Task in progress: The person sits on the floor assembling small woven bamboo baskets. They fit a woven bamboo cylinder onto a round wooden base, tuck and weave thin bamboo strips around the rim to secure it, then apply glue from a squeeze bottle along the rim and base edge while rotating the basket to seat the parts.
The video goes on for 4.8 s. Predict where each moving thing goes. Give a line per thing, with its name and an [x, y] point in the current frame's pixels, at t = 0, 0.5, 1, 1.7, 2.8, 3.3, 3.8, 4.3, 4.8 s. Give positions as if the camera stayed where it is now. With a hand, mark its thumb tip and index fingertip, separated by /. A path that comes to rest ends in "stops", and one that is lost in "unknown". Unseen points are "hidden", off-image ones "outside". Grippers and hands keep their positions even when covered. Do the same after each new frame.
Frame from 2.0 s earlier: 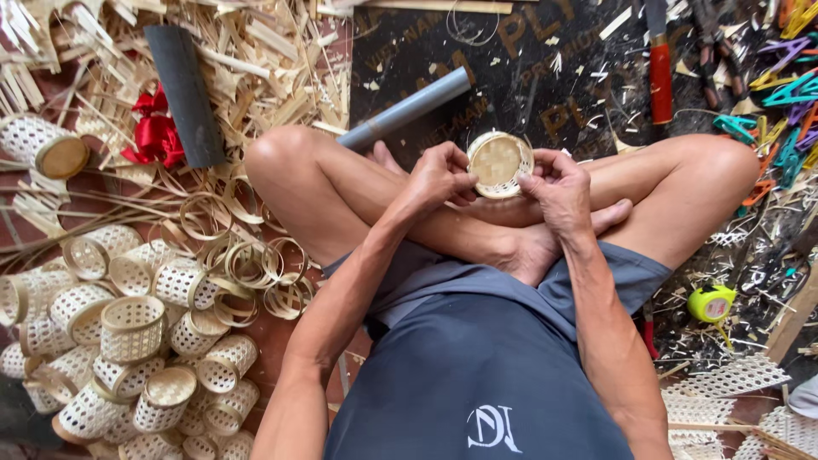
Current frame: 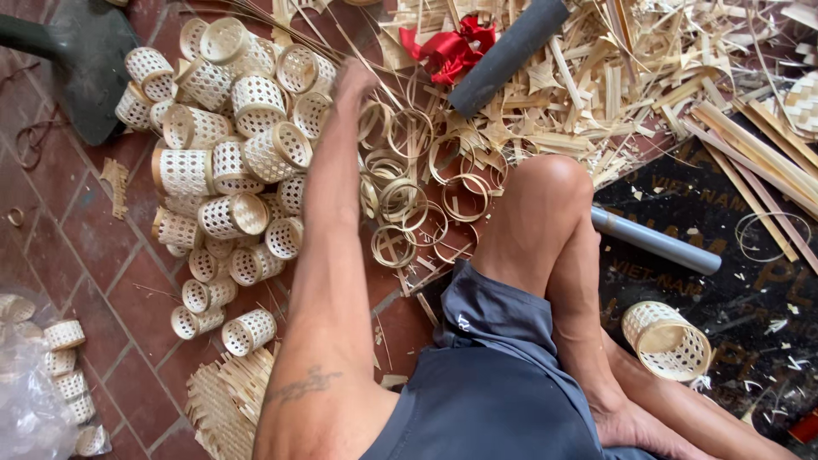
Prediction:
red-handled knife: [803, 429] [803, 429] outside outside outside outside outside outside outside
long thin bamboo strip: hidden hidden hidden [739, 441] [764, 331] [762, 333] [757, 353] outside outside
left hand: [365, 77]/[369, 77] [356, 66]/[354, 56] [360, 50]/[346, 19] [734, 347]/[786, 362] outside outside outside outside outside

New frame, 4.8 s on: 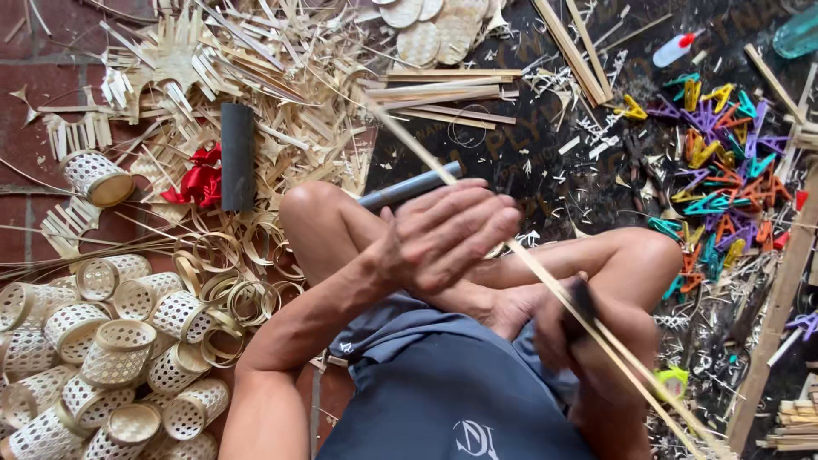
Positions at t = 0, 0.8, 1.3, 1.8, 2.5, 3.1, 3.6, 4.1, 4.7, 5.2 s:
red-handled knife: [578, 313] [587, 322] [533, 299] [559, 240] [589, 172] stops
long thin bamboo strip: [527, 258] [563, 287] [584, 243] [489, 163] [422, 107] [516, 135] [535, 171] [531, 237] [521, 197] [577, 215]
wide dark gray pipe: [236, 157] [236, 157] [236, 157] [236, 157] [236, 157] [234, 145] [368, 110] [488, 302] [506, 170] [518, 202]
left hand: [511, 287]/[513, 211] [502, 281]/[496, 210] [517, 244]/[526, 201] [310, 7]/[312, 16] [331, 86]/[336, 95] [263, 173]/[232, 169] [350, 173]/[362, 141] [422, 293]/[462, 269] [453, 194]/[501, 211] [499, 219]/[498, 186]
right hand: [569, 320]/[529, 291] [547, 303]/[512, 279] [545, 247]/[528, 226] [518, 179]/[516, 158] [497, 113]/[494, 99] [563, 127]/[553, 122] [599, 168]/[583, 166] [568, 175]/[552, 167] [616, 199]/[605, 182] [554, 208]/[543, 198]

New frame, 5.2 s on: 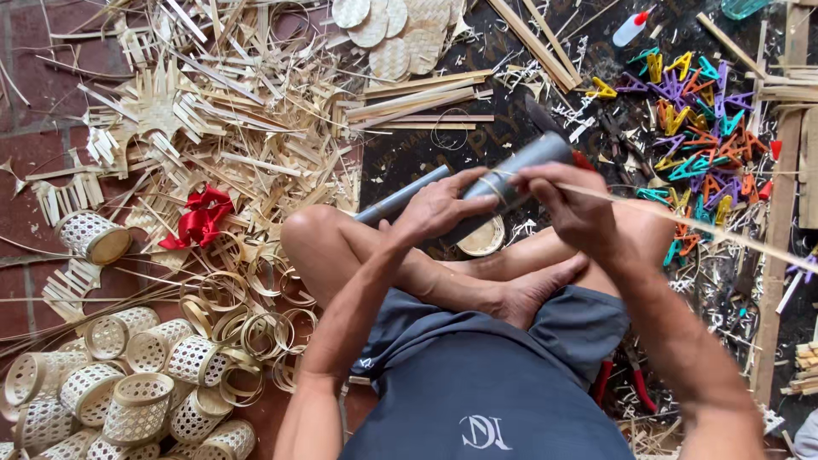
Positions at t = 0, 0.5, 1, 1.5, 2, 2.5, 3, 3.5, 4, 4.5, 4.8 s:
long thin bamboo strip: [562, 188] [504, 246] [488, 178] [482, 177] [474, 313] [433, 233] [346, 254] [462, 129] [497, 122] [531, 127] [521, 143]
wide dark gray pipe: [505, 185] [510, 252] [485, 149] [483, 169] [491, 278] [435, 215] [347, 224] [218, 191] [240, 213] stops
narrow blue-gray pipe: [401, 197] [401, 197] [401, 197] [401, 197] [401, 197] [401, 197] [401, 197] [401, 197] [410, 187] [474, 178] [481, 200]
left hand: [490, 205]/[484, 175] [486, 250]/[503, 219] [474, 192]/[454, 145] [454, 192]/[458, 155] [490, 257]/[566, 282] [396, 242]/[410, 214] [336, 266]/[292, 219] [235, 209]/[209, 211] [407, 192]/[392, 181] [482, 186]/[482, 152] [483, 198]/[498, 201]
right hand: [540, 182]/[527, 176] [511, 185]/[504, 196] [582, 202]/[569, 185] [563, 206]/[564, 195] [535, 299]/[479, 213] [460, 225]/[456, 169] [392, 263]/[389, 255] [476, 182]/[476, 179] [505, 173]/[509, 173] [537, 194]/[545, 197] [534, 217]/[546, 216]

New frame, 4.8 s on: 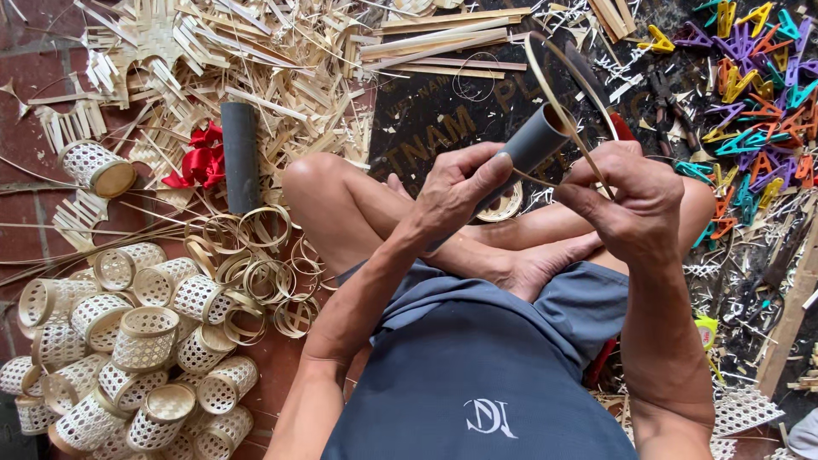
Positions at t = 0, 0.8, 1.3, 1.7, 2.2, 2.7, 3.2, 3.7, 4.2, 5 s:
small woven bamboo basket: [501, 202] [501, 202] [501, 202] [501, 202] [501, 202] [483, 250] [472, 266] [488, 273] [474, 269] [480, 267]
long thin bamboo strip: [556, 102] [564, 94] [540, 133] [529, 128] [660, 247] [593, 308] [516, 227] [542, 226] [530, 220] [555, 253]
narrow blue-gray pipe: [501, 169] [342, 112] [305, 156] [261, 205] stops
left hand: [504, 164]/[520, 168] [391, 119]/[371, 101] [312, 124]/[310, 120] [491, 164]/[490, 151] [478, 187]/[465, 179] [469, 240]/[473, 229] [479, 326]/[490, 287] [484, 340]/[496, 305] [488, 342]/[489, 307] [468, 340]/[462, 320]
right hand: [559, 191]/[573, 191] [566, 155]/[576, 153] [552, 173]/[550, 174] [564, 151]/[568, 132] [640, 194]/[634, 184] [604, 237]/[589, 226] [525, 296]/[516, 284] [552, 306]/[553, 301] [535, 324]/[534, 313] [580, 317]/[586, 317]

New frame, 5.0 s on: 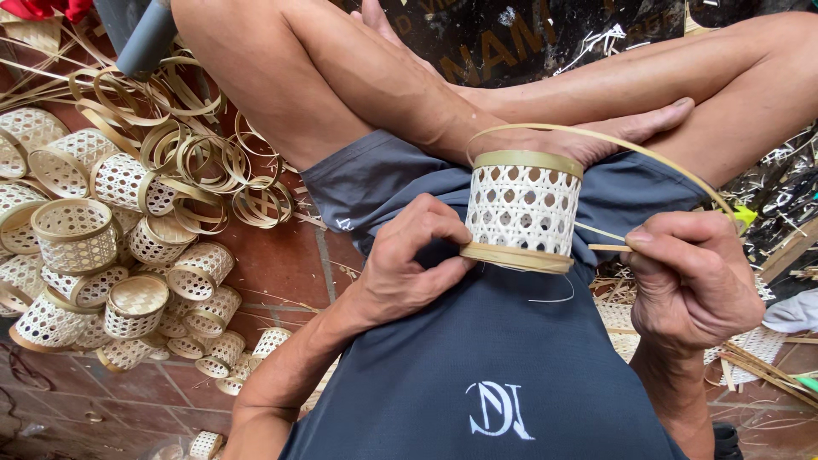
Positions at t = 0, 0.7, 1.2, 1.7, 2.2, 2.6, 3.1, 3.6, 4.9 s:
small woven bamboo basket: [523, 210] [499, 191] [468, 175] [461, 164] [472, 139] [469, 151] [460, 153] [438, 159] [400, 181]
long thin bamboo strip: [613, 139] [580, 51] [579, 53] [591, 92] [559, 4] [563, 13] [557, 13] [565, 38] [547, 70]
left hand: [471, 256]/[465, 236] [434, 207]/[440, 172] [441, 213]/[455, 177] [443, 197]/[440, 153] [436, 170]/[433, 133] [433, 182]/[433, 144] [432, 166]/[427, 127] [428, 189]/[424, 168] [418, 217]/[408, 188]
right hand: [627, 236]/[637, 237] [587, 185]/[590, 184] [584, 164]/[585, 161] [555, 153]/[559, 142] [527, 167]/[525, 155] [512, 193]/[509, 178] [497, 217]/[482, 200] [540, 214]/[519, 196] [456, 166]/[453, 155]

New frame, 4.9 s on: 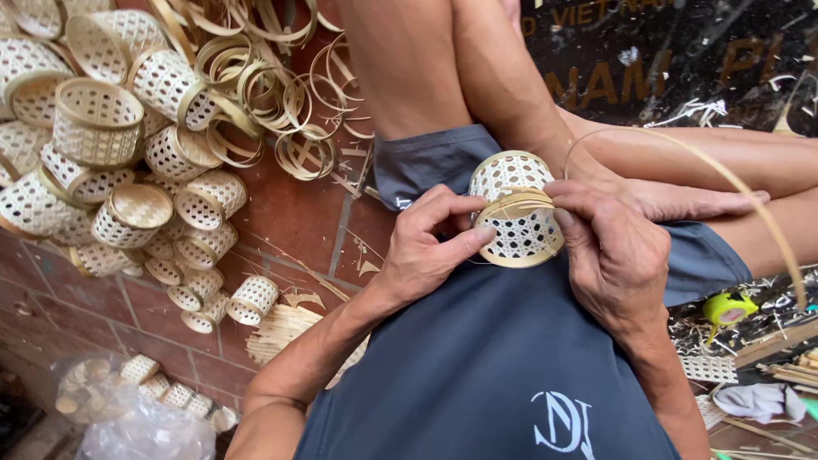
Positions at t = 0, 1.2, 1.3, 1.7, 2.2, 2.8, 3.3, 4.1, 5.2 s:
small woven bamboo basket: [516, 208] [489, 213] [488, 212] [491, 211] [479, 210] [467, 212] [570, 131] [663, 52] [654, 49]
long thin bamboo strip: [697, 153] [643, 107] [632, 121] [654, 127] [665, 122] [624, 122] [724, 91] [710, 147] [662, 131]
left hand: [489, 235]/[488, 205] [482, 218]/[493, 198] [483, 213]/[493, 198] [472, 211]/[483, 195] [454, 213]/[464, 194] [453, 206]/[461, 191] [518, 129]/[518, 114] [640, 28]/[630, 25] [630, 23]/[622, 21]
right hand: [557, 204]/[562, 195] [505, 212]/[501, 202] [500, 206]/[499, 198] [498, 202]/[504, 192] [477, 200]/[485, 185] [470, 193]/[480, 183] [764, 171]/[800, 126] [773, 1]/outside outside

